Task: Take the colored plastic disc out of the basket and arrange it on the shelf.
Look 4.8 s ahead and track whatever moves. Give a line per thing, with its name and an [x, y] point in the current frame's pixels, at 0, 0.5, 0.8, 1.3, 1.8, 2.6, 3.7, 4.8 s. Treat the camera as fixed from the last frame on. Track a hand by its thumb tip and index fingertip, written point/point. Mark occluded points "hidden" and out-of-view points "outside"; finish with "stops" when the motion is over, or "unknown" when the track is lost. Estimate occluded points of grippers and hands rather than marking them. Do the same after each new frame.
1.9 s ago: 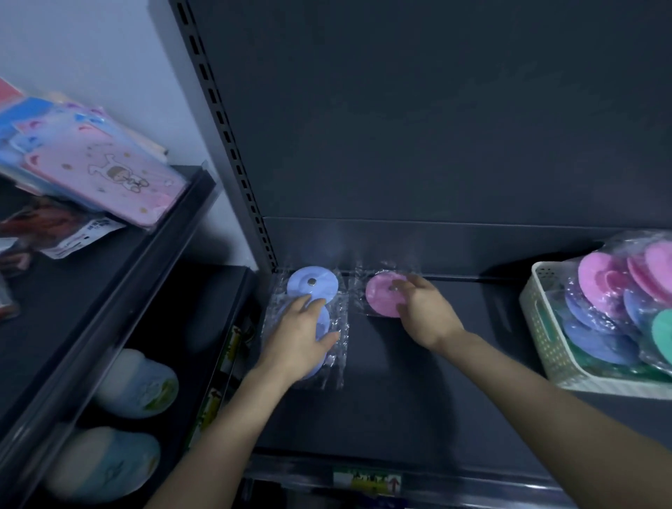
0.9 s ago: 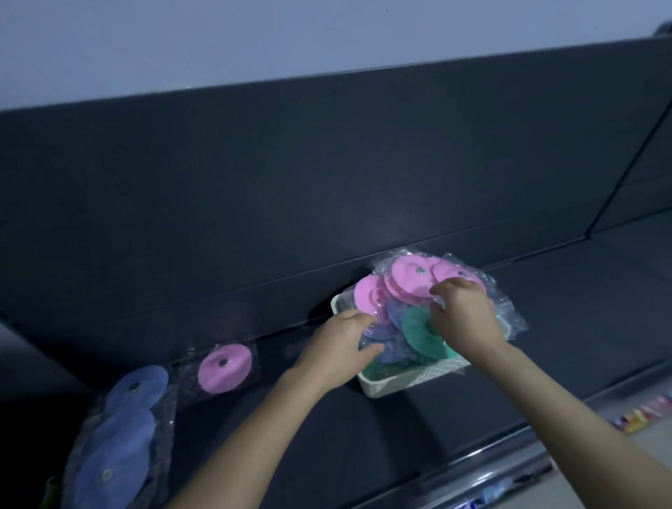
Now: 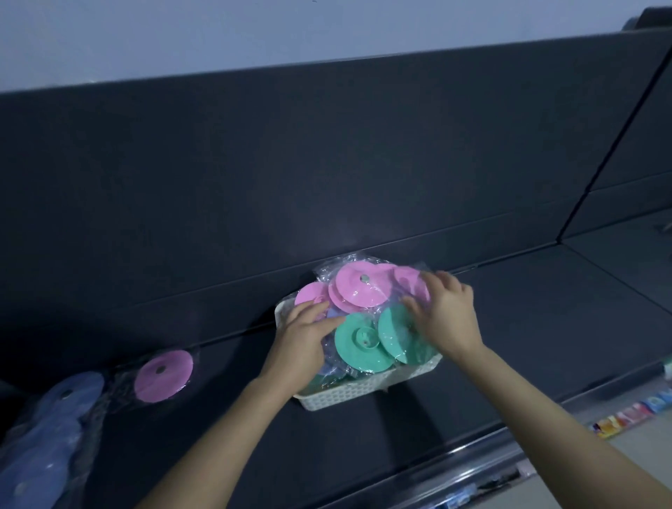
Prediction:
pink plastic disc in clear wrapper: [363, 283] [363, 285] [364, 286] [353, 282] [347, 287] [319, 282] [212, 357] [231, 389]
pink plastic disc in clear wrapper: [412, 282] [421, 283] [421, 275] [421, 260] [406, 274] [407, 261] [247, 347] [289, 339]
pink plastic disc in clear wrapper: [340, 296] [340, 296] [340, 296] [340, 296] [358, 290] [391, 280] hidden [259, 382]
green plastic disc in clear wrapper: [363, 342] [363, 342] [363, 342] [363, 342] [363, 342] [348, 338] hidden [293, 381]
green plastic disc in clear wrapper: [401, 333] [401, 333] [401, 333] [401, 333] [411, 346] [401, 323] [210, 441] [286, 425]
left hand: [310, 338]/[343, 313] [346, 290]/[331, 290] [352, 285]/[320, 279] [323, 276]/[322, 286] [320, 282]/[319, 288] [285, 290]/[285, 292] [169, 379]/[162, 385] [182, 401]/[195, 401]
right hand: [405, 300]/[418, 282] [417, 289]/[417, 284] [425, 293]/[426, 305] [449, 273]/[441, 279] [419, 296]/[420, 292] [440, 259]/[431, 269] [261, 347]/[252, 362] [304, 346]/[303, 354]

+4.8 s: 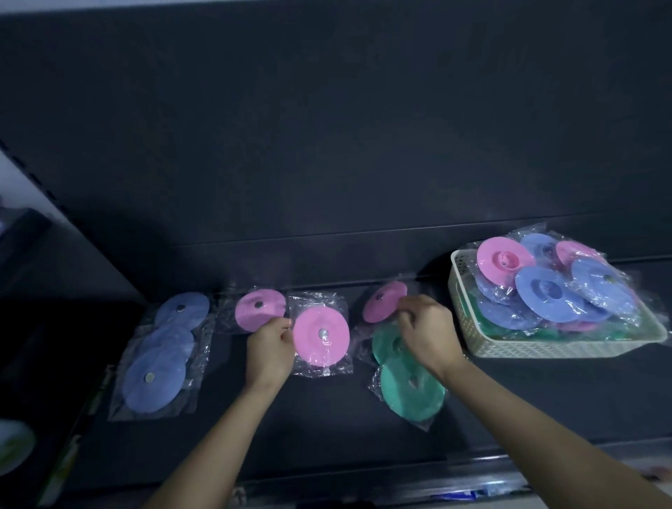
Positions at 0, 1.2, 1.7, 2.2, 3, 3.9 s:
pink plastic disc in clear wrapper: [320, 336] [264, 359] [243, 345] [253, 335] [251, 333] [255, 344]
pink plastic disc in clear wrapper: [384, 301] [272, 331] [253, 312] [268, 280] [301, 293] [272, 318]
pink plastic disc in clear wrapper: [366, 337] [333, 344] stops
green plastic disc in clear wrapper: [412, 385] [386, 389] stops
left hand: [282, 337]/[293, 340] [244, 365]/[242, 355] [208, 353]/[209, 351] [223, 340]/[219, 336] [233, 357]/[225, 351] [253, 362]/[248, 328]
right hand: [406, 311]/[401, 319] [302, 344]/[300, 352] [293, 323]/[282, 330] [318, 288]/[312, 291] [328, 299]/[338, 286] [321, 320]/[321, 313]

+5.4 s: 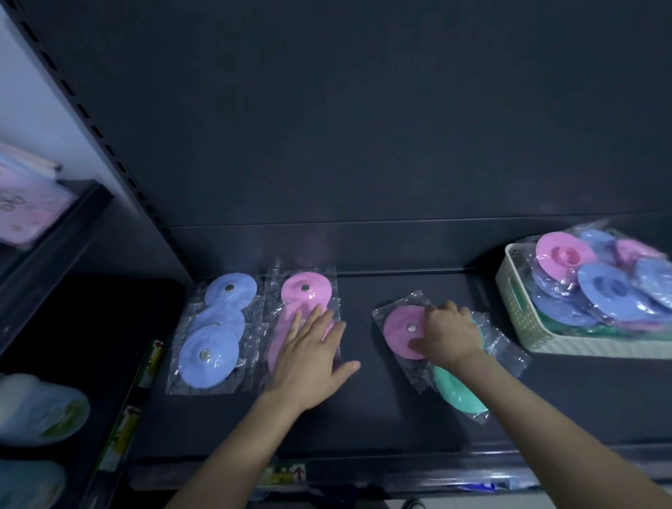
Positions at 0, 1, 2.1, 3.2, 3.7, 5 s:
pink plastic disc in clear wrapper: [281, 349] [302, 352] stops
pink plastic disc in clear wrapper: [410, 331] [352, 358] [300, 403] [303, 398] stops
green plastic disc in clear wrapper: [472, 336] [472, 336] [472, 336] [442, 318] [418, 310] [391, 288]
green plastic disc in clear wrapper: [462, 385] [462, 385] [462, 385] [463, 362] [469, 369] [404, 327]
left hand: [361, 359]/[344, 318] [327, 345]/[322, 318] [298, 376]/[295, 353] [390, 336]/[420, 312] [401, 323]/[395, 331] [363, 278]/[359, 265]
right hand: [409, 340]/[428, 316] [362, 341]/[352, 320] [339, 365]/[342, 355] [438, 360]/[452, 317] [445, 341]/[470, 333] [413, 303]/[404, 301]

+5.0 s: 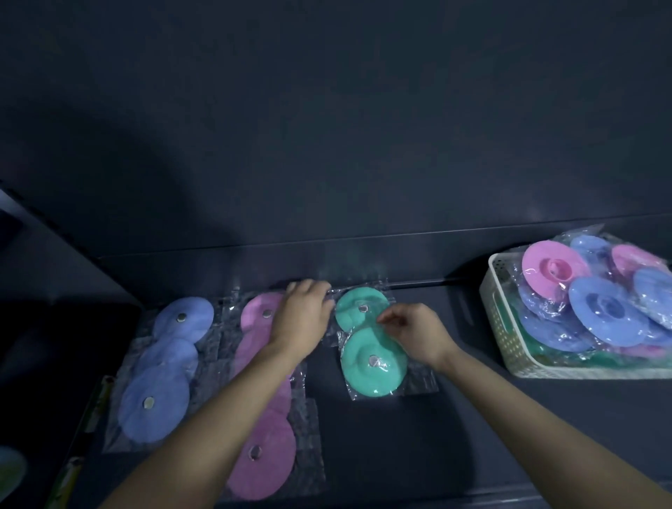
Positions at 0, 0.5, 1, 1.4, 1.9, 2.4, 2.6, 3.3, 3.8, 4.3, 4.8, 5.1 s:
green plastic disc in clear wrapper: [362, 310] [359, 308] [345, 310] stops
green plastic disc in clear wrapper: [374, 361] [369, 354] [347, 357] [345, 358] stops
blue plastic disc in clear wrapper: [608, 310] [608, 310] [608, 310] [608, 310] [608, 310] [608, 310] [608, 310] [612, 313] [625, 311] [546, 258] [524, 261] [502, 251]
blue plastic disc in clear wrapper: [655, 295] [655, 295] [655, 295] [655, 295] [655, 295] [655, 295] [655, 295] [640, 291] [649, 279] [634, 238] [530, 302] [519, 293]
left hand: [330, 301]/[326, 285] [328, 324]/[333, 294] [320, 322]/[326, 301] [344, 362]/[331, 308] [347, 369]/[337, 328] [422, 360]/[413, 319] [474, 348]/[460, 306] [591, 329]/[633, 296] [608, 311]/[629, 287] [532, 263]/[546, 267] [544, 256]/[544, 264] [527, 274]/[512, 258]
right hand: [387, 326]/[377, 324] [394, 322]/[390, 315] [369, 327]/[373, 315] [363, 336]/[367, 309] [390, 339]/[394, 339] [458, 344]/[455, 344] [510, 331]/[503, 329] [658, 317]/[665, 288] outside outside [574, 337]/[560, 293] [588, 307]/[580, 271]

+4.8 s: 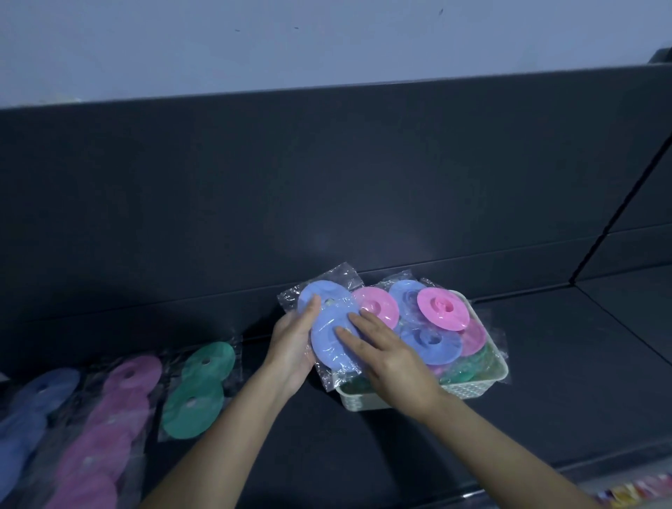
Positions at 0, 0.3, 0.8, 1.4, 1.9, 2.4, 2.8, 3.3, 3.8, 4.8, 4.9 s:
blue plastic disc in clear wrapper: [323, 303] [311, 297] [319, 305] [308, 304] [296, 306] [275, 317] [229, 337] [97, 393] outside outside outside
blue plastic disc in clear wrapper: [339, 338] [332, 331] [344, 341] [322, 337] [311, 339] [296, 349] [249, 373] [105, 437] outside outside outside
pink plastic disc in clear wrapper: [375, 307] [375, 307] [375, 307] [375, 307] [362, 312] [347, 286] [304, 308] [192, 363] [100, 416] [88, 445] [84, 446]
left hand: [320, 298]/[335, 304] [317, 314]/[314, 302] [325, 322]/[328, 306] [314, 325]/[312, 310] [302, 324]/[301, 313] [285, 338]/[276, 324] [233, 364]/[228, 344] [79, 426]/[87, 406] outside outside outside
right hand: [370, 364]/[338, 327] [367, 337]/[362, 308] [359, 330]/[344, 314] [397, 310]/[395, 296] [368, 325]/[366, 304] [378, 285]/[375, 297] [331, 303]/[322, 309] [218, 359]/[207, 361] [123, 417]/[113, 412] [107, 429]/[113, 420] [104, 430]/[112, 415]

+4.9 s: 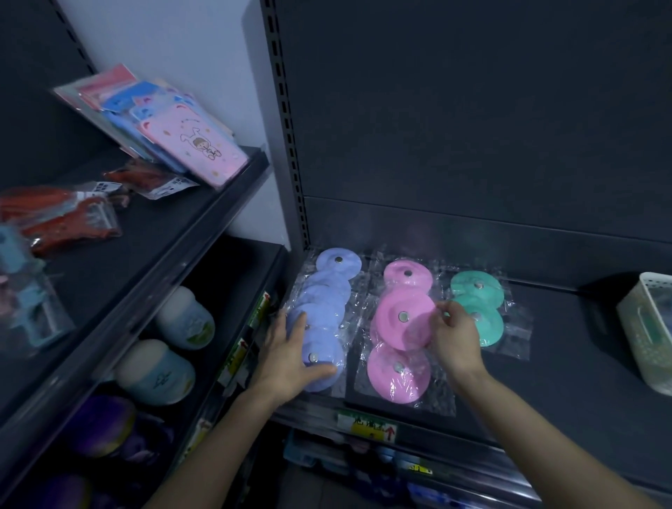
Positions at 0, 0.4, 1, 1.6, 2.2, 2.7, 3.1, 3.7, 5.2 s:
pink plastic disc in clear wrapper: [407, 276] [407, 276] [407, 276] [407, 276] [407, 276] [410, 274] [426, 279] [468, 284] [566, 301]
pink plastic disc in clear wrapper: [397, 302] [397, 302] [397, 302] [397, 302] [417, 307] [426, 309] [445, 313] [490, 318] [583, 335]
pink plastic disc in clear wrapper: [397, 330] [397, 330] [397, 330] [397, 330] [412, 337] [424, 342] [455, 348] [504, 353] [606, 369]
pink plastic disc in clear wrapper: [399, 370] [399, 370] [399, 370] [399, 370] [399, 370] [426, 378] [446, 391] [499, 400] [628, 422]
pink plastic disc in clear wrapper: [405, 318] [397, 312] [424, 313] [480, 296] [491, 287] [509, 290] [524, 293] [570, 288] outside
left hand: [335, 365]/[302, 307] [334, 372]/[301, 315] [361, 346]/[340, 306] [433, 331]/[415, 291] [438, 322]/[418, 287] [437, 292]/[411, 265] [458, 300]/[425, 273] [503, 306]/[470, 275] [611, 302]/[583, 282]
right hand: [437, 312]/[432, 302] [429, 311]/[433, 282] [452, 319]/[448, 298] [504, 302]/[496, 299] [517, 288]/[511, 291] [531, 291]/[524, 290] [545, 295]/[537, 291] [592, 290]/[587, 292] outside

